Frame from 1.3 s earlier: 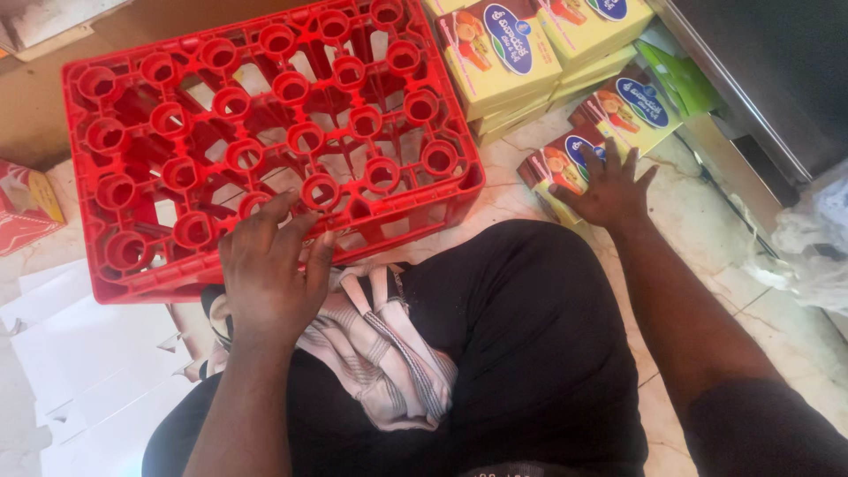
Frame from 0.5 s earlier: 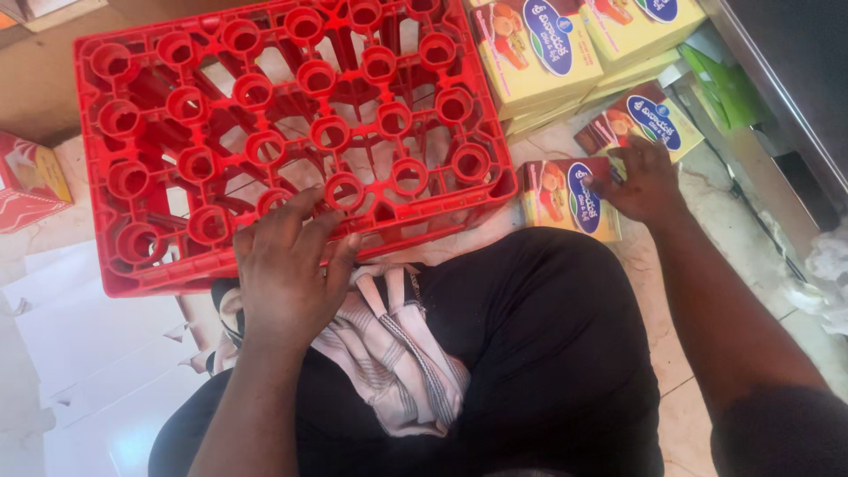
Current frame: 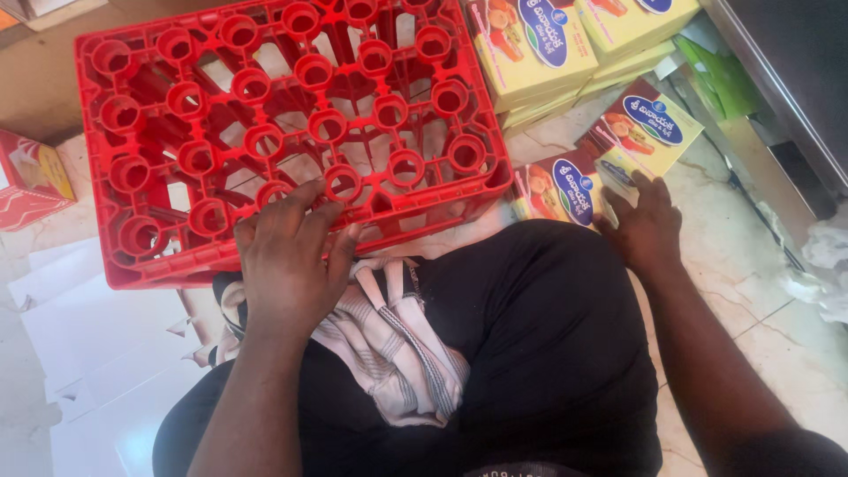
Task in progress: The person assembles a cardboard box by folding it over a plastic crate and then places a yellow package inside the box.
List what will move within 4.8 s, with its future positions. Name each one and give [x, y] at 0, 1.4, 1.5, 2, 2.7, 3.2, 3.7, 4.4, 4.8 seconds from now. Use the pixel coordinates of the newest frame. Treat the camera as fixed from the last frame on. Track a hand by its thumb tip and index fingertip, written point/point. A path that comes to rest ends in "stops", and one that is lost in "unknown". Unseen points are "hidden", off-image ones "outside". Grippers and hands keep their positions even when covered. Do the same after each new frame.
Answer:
yellow printed sweets box: [559, 193] [580, 161] [573, 154] [563, 149] [556, 160] stops
yellow printed sweets box: [641, 135] [670, 138] [658, 127] [642, 113] [635, 120] stops
left hand: [354, 231]/[334, 205] [355, 234]/[337, 209] [355, 235]/[338, 211] [358, 239]/[337, 210] [356, 241]/[335, 215] [356, 244]/[331, 217] [358, 251]/[335, 218] [359, 247]/[336, 215] [320, 229]/[298, 205]
right hand: [596, 222]/[609, 192] [585, 182]/[640, 146] [577, 174]/[629, 140] [562, 167]/[612, 127] [653, 36]/[612, 40] [711, 78]/[746, 52] [764, 110]/[798, 123] [710, 106]/[755, 77] [525, 1]/[444, 45]

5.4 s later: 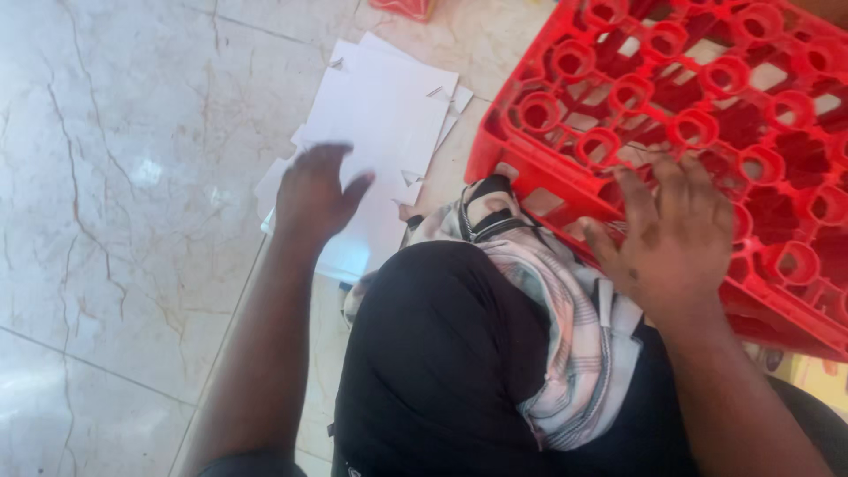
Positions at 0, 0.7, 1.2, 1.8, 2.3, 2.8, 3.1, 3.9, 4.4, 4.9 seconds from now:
flat white and yellow cardboard box blank: [371, 146] [359, 127] [342, 137] [323, 101] [638, 88] [745, 110] [731, 120] [738, 126] [740, 124] [757, 116]
left hand: [372, 173]/[349, 143] [319, 229]/[323, 217] [294, 196]/[284, 206] [309, 211]/[313, 204] [523, 166]/[499, 185] [688, 268]/[703, 226] [647, 287]/[669, 216] [660, 259]/[663, 230] [670, 245]/[697, 182] [657, 224]/[655, 223]
right hand: [587, 218]/[630, 174] [593, 204]/[615, 173] [580, 207]/[609, 179] [574, 204]/[600, 176] [604, 227]/[619, 205] [846, 230]/outside [682, 310]/[726, 226] [680, 283]/[718, 226] [688, 265]/[731, 224] [712, 279]/[764, 237]

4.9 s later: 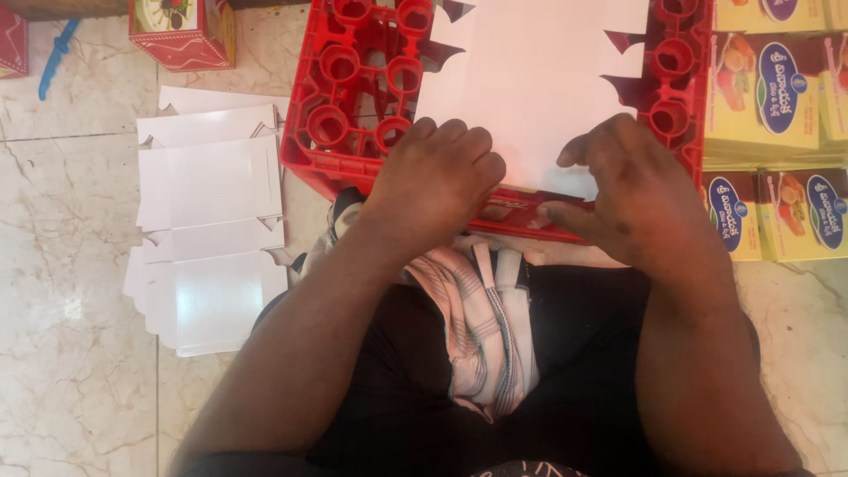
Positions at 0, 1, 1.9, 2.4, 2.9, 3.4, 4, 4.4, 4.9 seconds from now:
flat white and yellow cardboard box blank: [533, 46] [512, 39] [530, 40] [504, 45] [499, 53] [444, 45] [395, 73] stops
left hand: [485, 180]/[480, 181] [493, 152]/[494, 129] [479, 148]/[479, 134] [504, 163]/[483, 157] [522, 186]/[479, 174] [476, 167]/[457, 137] [474, 164]/[458, 147] [479, 181]/[475, 158] [493, 131]/[479, 116]
right hand: [552, 209]/[573, 157] [555, 158]/[567, 141] [566, 149]/[574, 146] [541, 165]/[538, 156] [507, 201]/[531, 183] [560, 173]/[571, 147] [518, 205]/[527, 160] [553, 173]/[552, 153] [543, 143]/[560, 128]

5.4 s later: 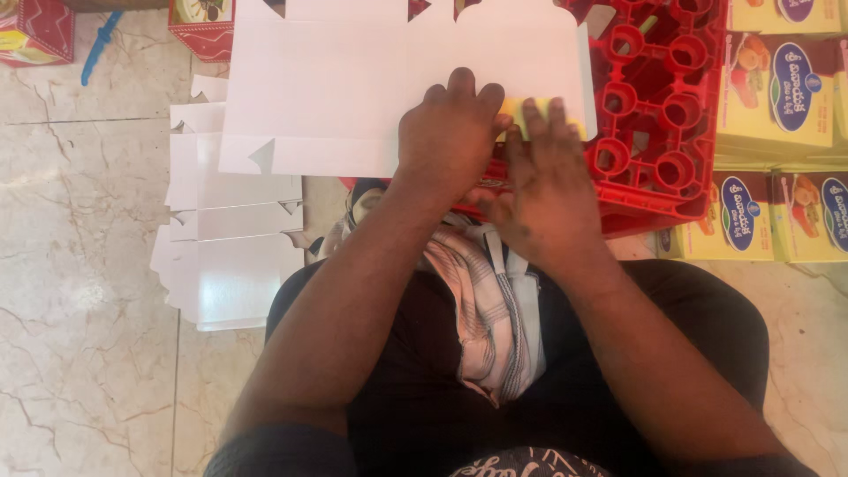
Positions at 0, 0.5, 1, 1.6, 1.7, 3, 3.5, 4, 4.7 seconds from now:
left hand: [505, 123]/[484, 109] [496, 124]/[481, 73] [470, 129]/[452, 75] [469, 126]/[444, 72] [467, 126]/[443, 75] [471, 125]/[446, 72] [474, 127]/[447, 73] [455, 202]/[442, 114] [454, 125]/[434, 71]
right hand: [473, 194]/[518, 122] [472, 200]/[513, 129] [469, 219]/[502, 129] [493, 219]/[516, 125] [520, 207]/[540, 127] [525, 192]/[541, 120] [469, 217]/[511, 121] [470, 201]/[498, 121] [473, 200]/[502, 121]

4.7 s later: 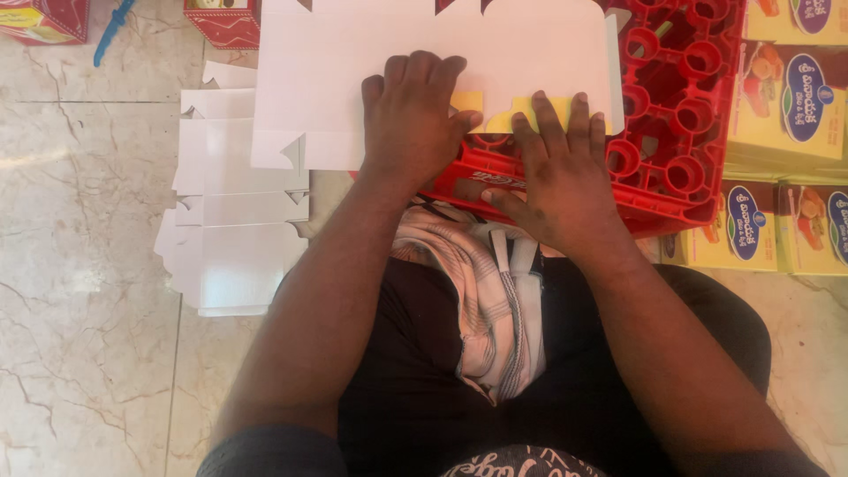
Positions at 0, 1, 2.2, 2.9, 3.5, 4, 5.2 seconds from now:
flat white and yellow cardboard box blank: [436, 73] [446, 73] [510, 69] [515, 74] [510, 73] [514, 72] [506, 73]
left hand: [473, 120]/[456, 64] [472, 182]/[462, 136] [524, 175]/[510, 130] [482, 174]/[485, 116] [471, 107]/[469, 91] [491, 121]/[469, 62] [551, 194]/[500, 103]
right hand: [488, 197]/[523, 117] [506, 187]/[531, 116] [532, 192]/[542, 122] [512, 199]/[532, 122] [511, 199]/[529, 125] [503, 204]/[529, 123] [531, 203]/[525, 123]

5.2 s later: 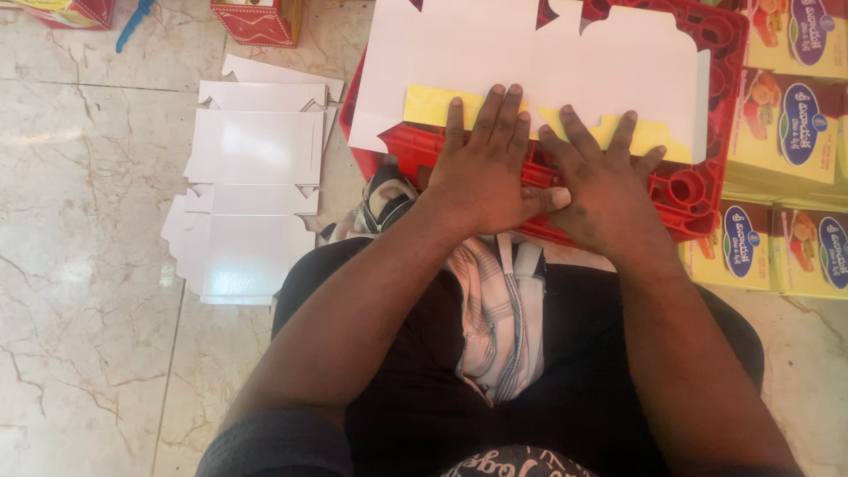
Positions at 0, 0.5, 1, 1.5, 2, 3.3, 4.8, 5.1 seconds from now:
flat white and yellow cardboard box blank: [533, 82] [532, 82] [541, 86] [601, 78] [608, 76] [608, 81] [539, 48] [463, 39]
left hand: [568, 200]/[523, 110] [570, 223]/[521, 124] [579, 215]/[563, 130] [485, 181]/[465, 140] [477, 113]/[471, 95] [495, 165]/[475, 157] [502, 140]/[479, 142] [511, 152]/[475, 143]
right hand: [546, 209]/[546, 131] [525, 202]/[546, 133] [541, 190]/[566, 135] [600, 150]/[626, 131] [602, 153]/[635, 125] [602, 161]/[633, 124] [467, 224]/[486, 161] [538, 166]/[547, 143]

